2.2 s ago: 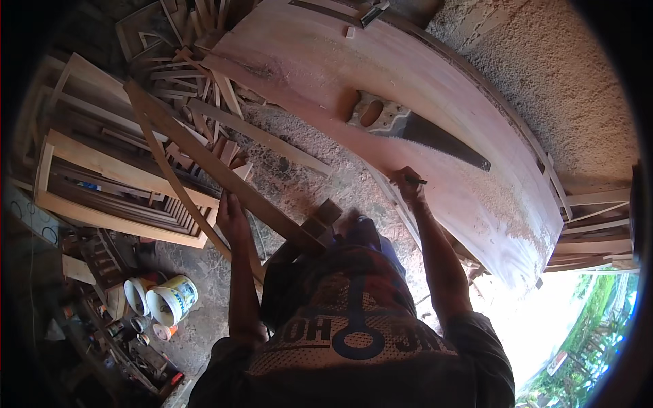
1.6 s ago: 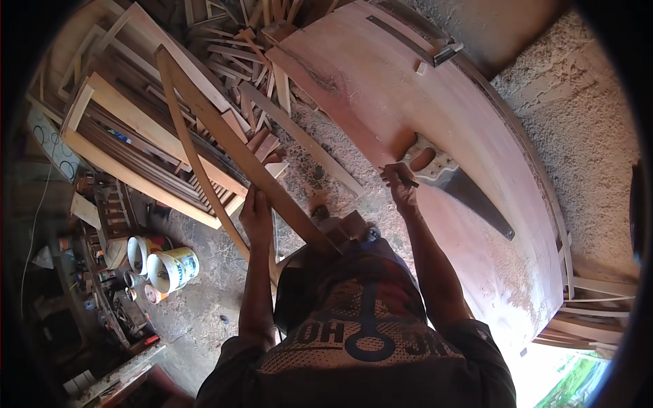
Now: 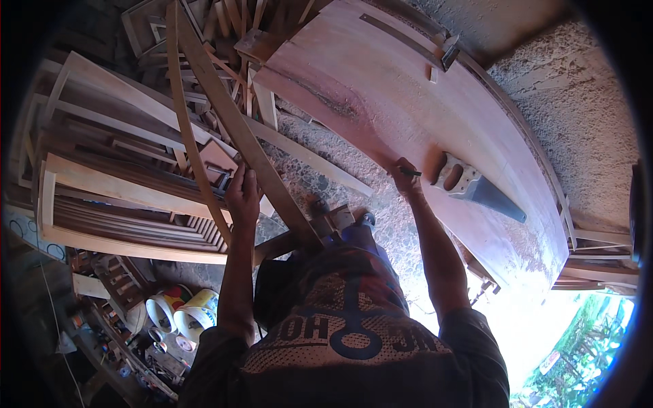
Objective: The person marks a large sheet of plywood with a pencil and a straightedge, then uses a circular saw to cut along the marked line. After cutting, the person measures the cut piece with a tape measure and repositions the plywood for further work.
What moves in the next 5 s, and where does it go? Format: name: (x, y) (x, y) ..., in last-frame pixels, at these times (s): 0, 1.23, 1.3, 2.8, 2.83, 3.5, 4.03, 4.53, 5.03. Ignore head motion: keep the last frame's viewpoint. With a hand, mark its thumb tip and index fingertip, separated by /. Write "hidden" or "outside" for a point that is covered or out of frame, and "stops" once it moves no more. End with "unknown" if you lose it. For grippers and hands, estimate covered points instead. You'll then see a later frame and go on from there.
large triangular wooden square: (243, 141) (430, 111) (443, 115) (403, 111) (403, 111) (390, 99) (408, 114) (410, 113) (422, 104)
green pencil: (409, 172) (422, 223) (431, 226) (369, 191) (368, 191) (363, 177) (393, 199) (390, 199) (446, 142)
left hand: (250, 171)/(246, 159) (419, 122)/(418, 116) (432, 129)/(430, 125) (377, 123)/(384, 100) (375, 124)/(382, 101) (364, 110)/(374, 91) (384, 124)/(393, 104) (386, 125)/(394, 106) (387, 129)/(396, 111)
right hand: (389, 167)/(391, 168) (399, 220)/(395, 214) (409, 221)/(407, 211) (356, 179)/(351, 177) (357, 177)/(351, 175) (355, 167)/(344, 171) (382, 187)/(370, 196) (382, 191)/(370, 202) (446, 131)/(439, 133)

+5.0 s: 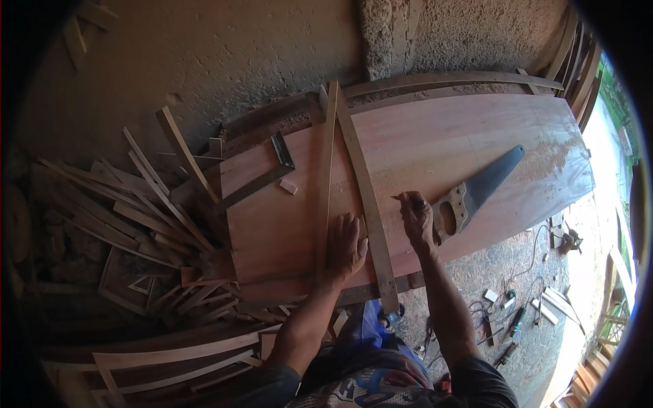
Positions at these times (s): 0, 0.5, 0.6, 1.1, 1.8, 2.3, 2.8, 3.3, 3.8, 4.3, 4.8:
large triangular wooden square: (365, 189) (362, 177) (362, 177) (362, 176) (362, 201) (352, 204) (349, 204) (368, 200) (440, 181) stops
green pencil: (414, 202) (360, 124) (359, 123) (362, 137) (438, 215) (456, 193) (566, 198) (499, 300) (544, 226) (536, 221) (531, 223)
hand saw with wooden handle: (477, 192) (477, 192) (477, 192) (477, 192) (477, 192) (495, 182) (564, 164) stops
left hand: (365, 241)/(356, 219) (367, 245)/(357, 224) (367, 245)/(357, 224) (367, 246)/(358, 225) (357, 241)/(349, 221) (348, 239)/(338, 217) (345, 237)/(337, 216) (364, 229)/(355, 208) (436, 211)/(429, 190) stops
right hand: (404, 196)/(402, 200) (358, 125)/(358, 123) (357, 125)/(356, 122) (363, 137)/(363, 136) (426, 237)/(428, 221) (448, 219)/(448, 205) (546, 204)/(561, 196) (493, 300)/(502, 292) (545, 220)/(535, 220) (524, 227)/(521, 226) (520, 231)/(519, 228)

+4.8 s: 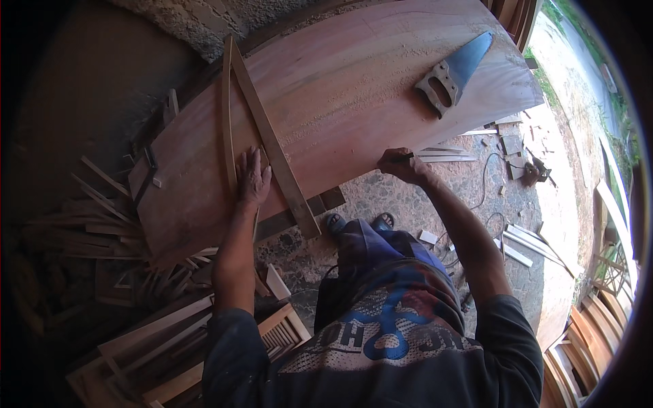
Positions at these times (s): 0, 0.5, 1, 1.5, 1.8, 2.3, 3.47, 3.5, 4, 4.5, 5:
large triangular wooden square: (267, 137) (268, 137) (269, 138) (312, 114) (325, 107) (330, 105) (330, 100) (330, 100) (327, 91) stops
green pencil: (402, 157) (402, 157) (403, 157) (425, 137) (425, 138) (424, 137) (406, 116) (400, 108) (322, 38) (310, 40) (309, 40)
right hand: (382, 169)/(382, 166) (383, 170)/(382, 168) (383, 169)/(382, 166) (404, 133)/(400, 136) (406, 134)/(400, 138) (405, 133)/(400, 138) (386, 108)/(387, 111) (381, 102)/(382, 105) (311, 38)/(314, 38) (306, 41)/(311, 42) (307, 41)/(310, 43)

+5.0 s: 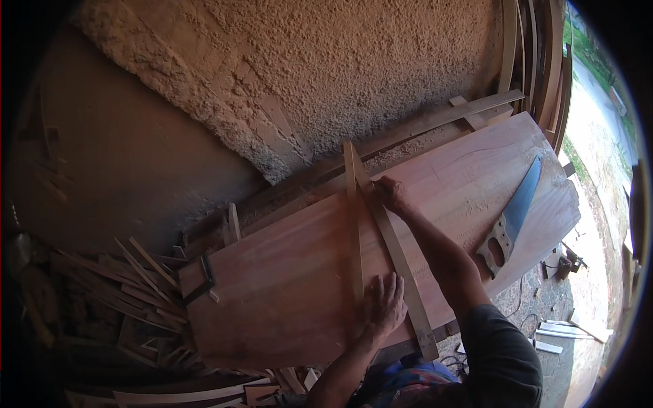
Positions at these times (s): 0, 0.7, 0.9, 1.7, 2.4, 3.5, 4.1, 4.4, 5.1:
large triangular wooden square: (396, 250) (393, 254) (392, 260) (390, 244) (388, 263) (374, 264) (378, 264) (376, 264) (454, 239)
green pencil: (377, 184) hidden hidden hidden (446, 305) (531, 257) (527, 258) (528, 259) (518, 294)
hand saw with wooden handle: (513, 218) (514, 215) (512, 214) (323, 283) (317, 289) stops
left hand: (402, 301)/(400, 279) (396, 298)/(395, 277) (393, 297)/(391, 275) (399, 296)/(395, 275) (388, 295)/(381, 274) (374, 293)/(361, 279) (378, 295)/(364, 280) (377, 295)/(364, 280) (453, 268)/(441, 254)
right hand: (375, 185)/(377, 185) (473, 274)/(482, 261) (481, 265)/(487, 257) (349, 343)/(339, 333) (442, 303)/(433, 304) (519, 271)/(518, 267) (515, 272)/(514, 268) (516, 271)/(515, 268) (521, 292)/(509, 299)

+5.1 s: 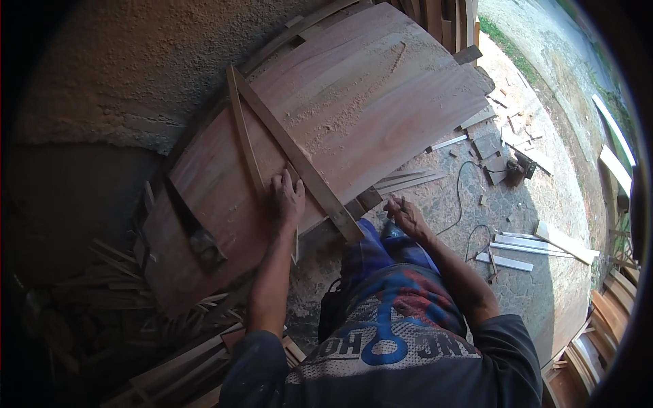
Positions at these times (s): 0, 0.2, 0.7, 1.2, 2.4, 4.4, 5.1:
large triangular wooden square: (294, 155) (324, 135) (331, 127) (331, 124) (323, 113) (329, 123) (377, 97)
green pencil: (395, 203) (394, 199) (393, 191) (394, 190) (388, 126) (383, 170) (469, 134)
left hand: (298, 183)/(285, 172) (324, 162)/(309, 150) (332, 156)/(316, 142) (333, 155)/(319, 142) (334, 158)/(325, 133) (334, 156)/(325, 131) unknown
right hand: (392, 200)/(388, 210) (385, 201)/(387, 207) (388, 199)/(388, 204) (389, 199)/(388, 201) (380, 122)/(379, 130) (378, 171)/(387, 175) (465, 167)/(451, 179)

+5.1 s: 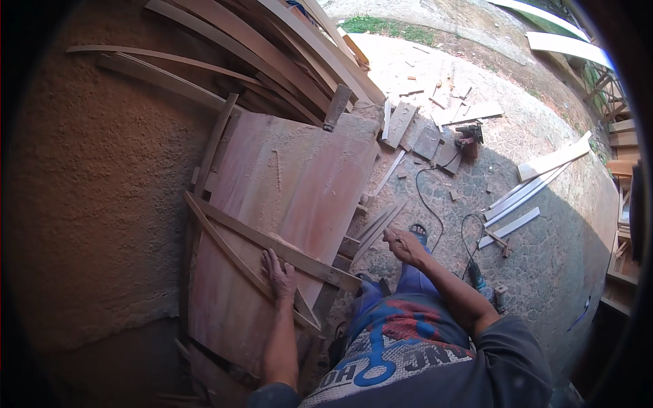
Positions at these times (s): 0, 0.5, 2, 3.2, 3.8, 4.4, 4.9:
large triangular wooden square: (281, 221) (296, 189) (291, 139) (262, 164) (262, 164) (262, 164) (295, 163)
green pencil: (372, 199) (408, 139) (366, 144) (275, 95) (224, 130) hidden hidden
long thin wooden strip: (191, 219) (191, 219) (191, 219) (191, 219) (182, 241) (177, 261) (177, 261)
right hand: (387, 228)/(386, 239) (401, 128)/(399, 141) (365, 145)/(368, 145) (271, 97)/(277, 101) (219, 134)/(231, 137) (321, 153)/(321, 143) (396, 193)/(406, 167)

